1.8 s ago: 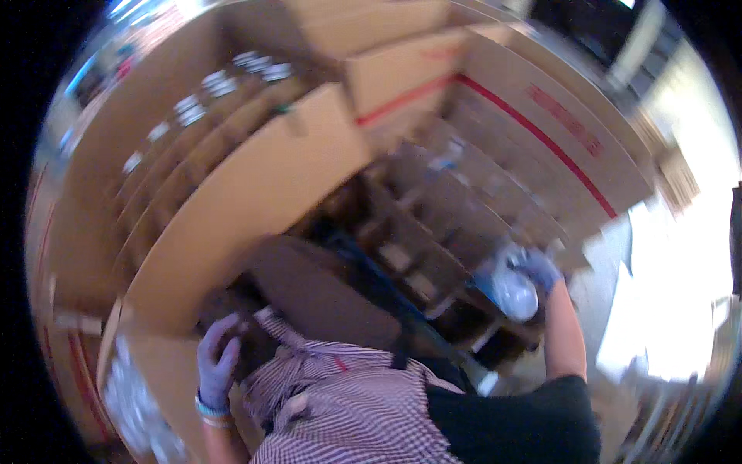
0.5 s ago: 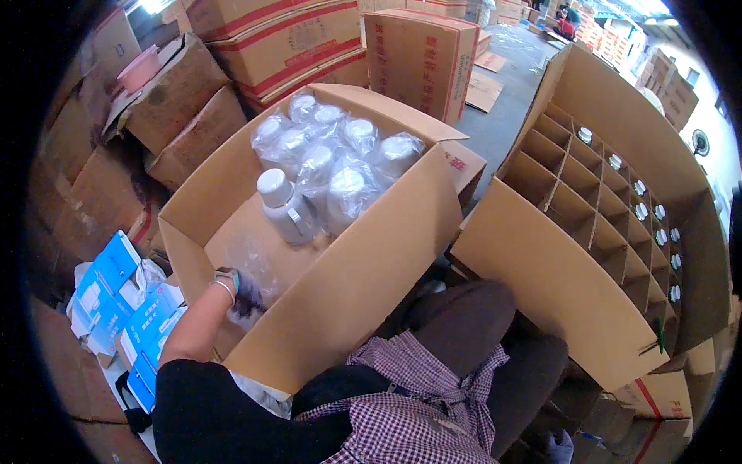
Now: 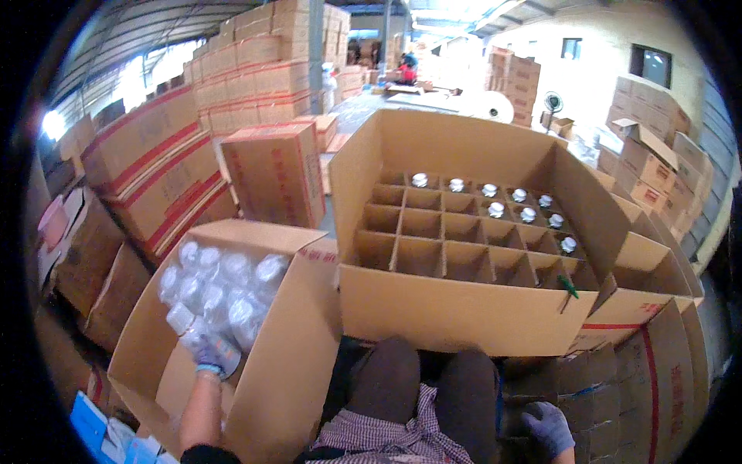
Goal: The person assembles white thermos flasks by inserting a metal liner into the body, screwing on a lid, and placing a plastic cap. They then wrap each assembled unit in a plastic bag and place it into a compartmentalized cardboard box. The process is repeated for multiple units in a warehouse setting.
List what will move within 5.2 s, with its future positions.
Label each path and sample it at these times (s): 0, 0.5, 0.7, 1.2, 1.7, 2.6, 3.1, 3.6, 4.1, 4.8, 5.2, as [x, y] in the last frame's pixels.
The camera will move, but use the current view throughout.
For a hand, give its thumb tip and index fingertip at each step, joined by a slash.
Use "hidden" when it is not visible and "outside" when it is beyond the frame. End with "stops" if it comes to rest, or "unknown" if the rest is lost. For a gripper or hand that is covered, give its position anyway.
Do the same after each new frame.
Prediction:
white thermos body with handle: [211, 347] [393, 355] [408, 386] [382, 377] [363, 370] [453, 363] [504, 329] [496, 320] [492, 335] [471, 397] [447, 410]
white plastic cup cap: [181, 318] [466, 371] [464, 386] [463, 365] [498, 244] stops
round white thermos base with black center: hidden [328, 330] [345, 374] [322, 374] [299, 369] [368, 352] [426, 247] stops
silver thermos liner with white stopper: hidden hidden hidden hidden hidden hidden hidden [414, 184] [427, 145] [397, 418] [406, 412]
left hand: [214, 325]/[210, 323] [381, 402]/[391, 398] [407, 439]/[415, 427] [322, 359]/[338, 362] [299, 367]/[314, 357] [361, 371]/[359, 341] [428, 267]/[430, 242] [427, 179]/[408, 169] [428, 126]/[415, 112] [399, 441]/[414, 370] [388, 423]/[382, 398]
right hand: [525, 415]/[532, 407] [447, 386]/[481, 347] [453, 396]/[465, 377] [438, 382]/[481, 347] [448, 310]/[457, 278] [494, 359]/[472, 358] [523, 377]/[533, 353] [486, 410]/[505, 368] [497, 382]/[512, 358] [519, 375]/[520, 356] [490, 377]/[479, 373]

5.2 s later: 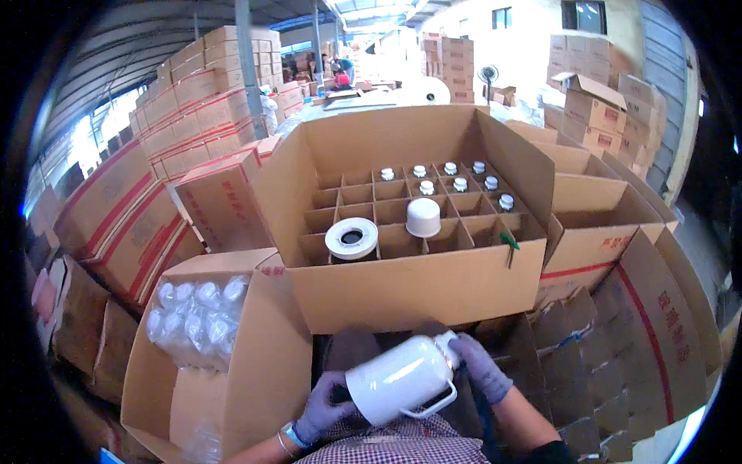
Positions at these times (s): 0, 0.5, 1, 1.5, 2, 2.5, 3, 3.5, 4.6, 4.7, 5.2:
white thermos body with handle: [400, 378] [353, 383] [338, 388] [355, 387] [347, 422] [329, 373] [293, 332] [360, 357] hidden hidden hidden
white plastic cup cap: [423, 217] [423, 217] [423, 217] [423, 217] [423, 217] [423, 217] [362, 315] hidden hidden hidden hidden
silver thermos liner with white stopper: [363, 387] [372, 379] [366, 386] [370, 380] [374, 376] [378, 371] [369, 364] [357, 355] hidden hidden hidden
left hand: [358, 404]/[349, 383] [372, 382]/[372, 347] [357, 391]/[355, 357] unknown
right hand: [449, 342]/[441, 341] [392, 408]/[397, 337] [377, 409]/[387, 348] [373, 414]/[377, 353] [371, 449]/[353, 394] [365, 286]/[342, 242] [378, 338]/[359, 304] [402, 307]/[408, 286] [358, 311]/[359, 274] [362, 318]/[356, 279] [372, 319]/[373, 274]

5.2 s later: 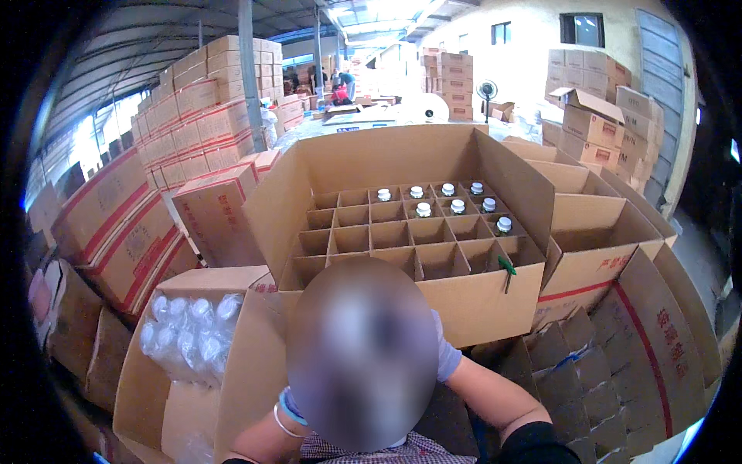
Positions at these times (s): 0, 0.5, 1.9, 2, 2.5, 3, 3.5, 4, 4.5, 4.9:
white thermos body with handle: hidden hidden [383, 376] [389, 388] [412, 406] [418, 410] [388, 441] [390, 383] stops
white plastic cup cap: hidden hidden [391, 437] [392, 434] [391, 444] [372, 448] [356, 451] [392, 433] stops
round white thermos base with black center: [349, 261] [349, 261] [349, 261] [382, 350] hidden hidden hidden [389, 340] stops
clear plastic bag: [195, 449] [195, 449] [195, 449] [195, 449] [195, 449] [195, 449] [195, 449] [195, 449] [203, 300] [335, 228]
left hand: [383, 360]/[377, 326] [395, 372]/[369, 317] [337, 365]/[337, 356] [356, 359]/[354, 344] [388, 416]/[369, 378] [414, 432]/[402, 393] [388, 432]/[405, 393] [309, 376]/[293, 364] [188, 297]/[203, 290] [236, 180]/[275, 149]
right hand: [370, 347]/[372, 302] [363, 331]/[368, 293] [407, 379]/[391, 376] [402, 351]/[395, 337] [392, 392]/[387, 360] [414, 392]/[402, 369] [416, 448]/[379, 406] [420, 353]/[413, 325] [421, 360]/[416, 329] [331, 303]/[355, 262]

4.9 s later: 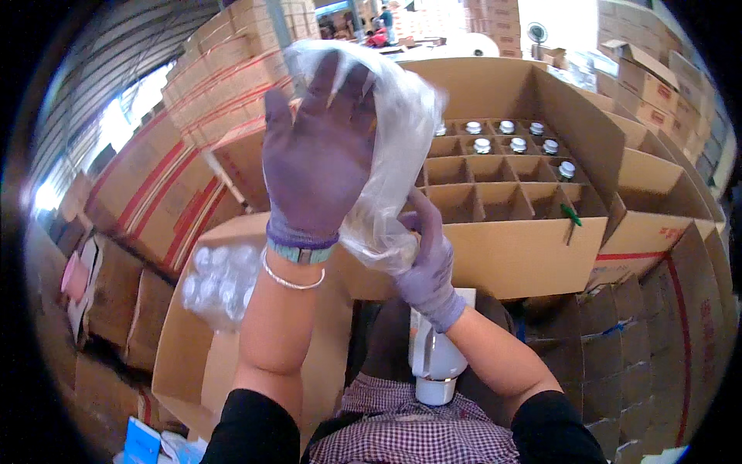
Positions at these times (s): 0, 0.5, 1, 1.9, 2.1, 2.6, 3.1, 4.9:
white thermos body with handle: [437, 342] [437, 342] [437, 342] [631, 385] [613, 404] [264, 312] [268, 304] [347, 308]
white plastic cup cap: [435, 390] [435, 390] [435, 390] [601, 433] [622, 434] [255, 301] [266, 287] [482, 178]
round white thermos base with black center: [440, 286] [440, 286] hidden hidden hidden hidden hidden [283, 310]
clear plastic bag: [388, 151] [419, 210] [428, 300] [605, 390] [604, 413] hidden hidden hidden
clear plastic bag: hidden hidden hidden hidden hidden [232, 313] [233, 407] [233, 407]
left hand: [260, 107]/[307, 68] [356, 222]/[353, 207] [403, 348]/[387, 340] [496, 433]/[511, 421] [417, 353]/[428, 344] [238, 297]/[230, 292] [281, 298]/[258, 283] [285, 340]/[287, 312]
right hand: [380, 244]/[409, 197] [469, 252]/[471, 230] [471, 355]/[475, 345] [608, 427]/[631, 423] [613, 428]/[631, 427] [595, 363]/[602, 360] [596, 316]/[600, 306] [409, 295]/[406, 279]

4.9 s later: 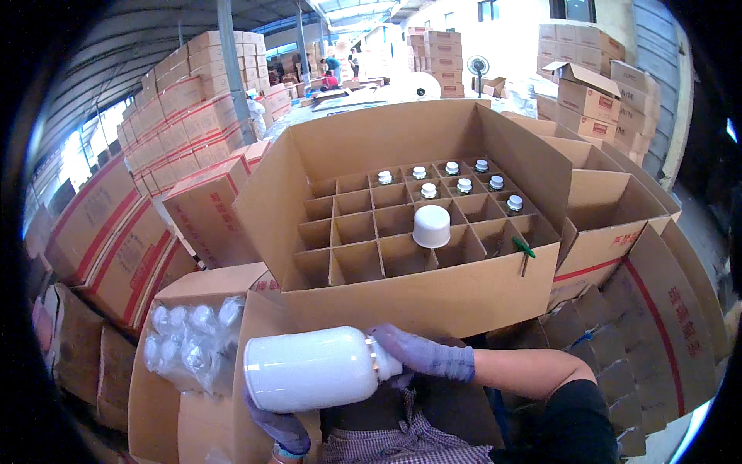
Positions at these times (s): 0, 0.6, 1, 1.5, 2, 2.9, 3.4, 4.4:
white thermos body with handle: [313, 369] [357, 382] [403, 364] [515, 339] [516, 350] [435, 405] [419, 391] [363, 451]
round white thermos base with black center: [249, 374] [290, 371] [325, 349] [365, 255] [351, 255] stops
silver thermos liner with white stopper: [514, 205] [514, 205] [514, 205] [514, 205] [510, 202] [365, 427] [368, 429] [373, 431]
left hand: [256, 404]/[253, 375] [286, 389]/[299, 369] [310, 354]/[332, 339] [390, 239]/[378, 224] [515, 210]/[503, 195] [385, 446]/[372, 382] [365, 410]/[358, 386] [371, 421]/[383, 391]
right hand: [372, 349]/[367, 332] [412, 386]/[412, 339] [460, 376]/[467, 334] [552, 371]/[556, 348] [562, 371]/[553, 355] [482, 365]/[476, 344] [477, 344]/[465, 341] outside/[396, 412]

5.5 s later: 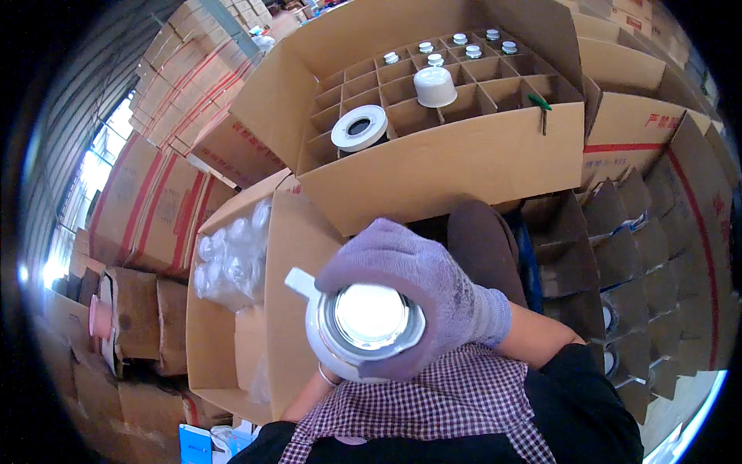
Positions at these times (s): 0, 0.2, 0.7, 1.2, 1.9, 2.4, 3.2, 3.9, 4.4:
white thermos body with handle: [334, 327] [360, 295] [318, 229] [323, 229] [430, 265] [427, 255] stops
white plastic cup cap: [435, 87] [435, 87] [412, 130] [377, 200] [433, 320] stops
round white thermos base with black center: [358, 128] [358, 128] [358, 128] [358, 128] [355, 131] [349, 154] [372, 166] [398, 166] [416, 209]
silver thermos liner with white stopper: [371, 313] [401, 252] [342, 190] hidden hidden hidden hidden hidden hidden
left hand: [360, 307]/[376, 269] [389, 299]/[379, 256] [294, 267]/[313, 242] [290, 264]/[301, 242] [442, 264]/[431, 240] [331, 187]/[334, 168] [384, 201]/[370, 167] [422, 212]/[409, 170] [394, 218]/[410, 209]
right hand: [361, 365]/[330, 282] [379, 290]/[371, 219] [402, 107]/[386, 78] [403, 227]/[366, 177] [358, 166]/[348, 131] [357, 113]/[352, 113] [362, 183]/[361, 147] [401, 174]/[388, 155] [435, 208]/[421, 206]

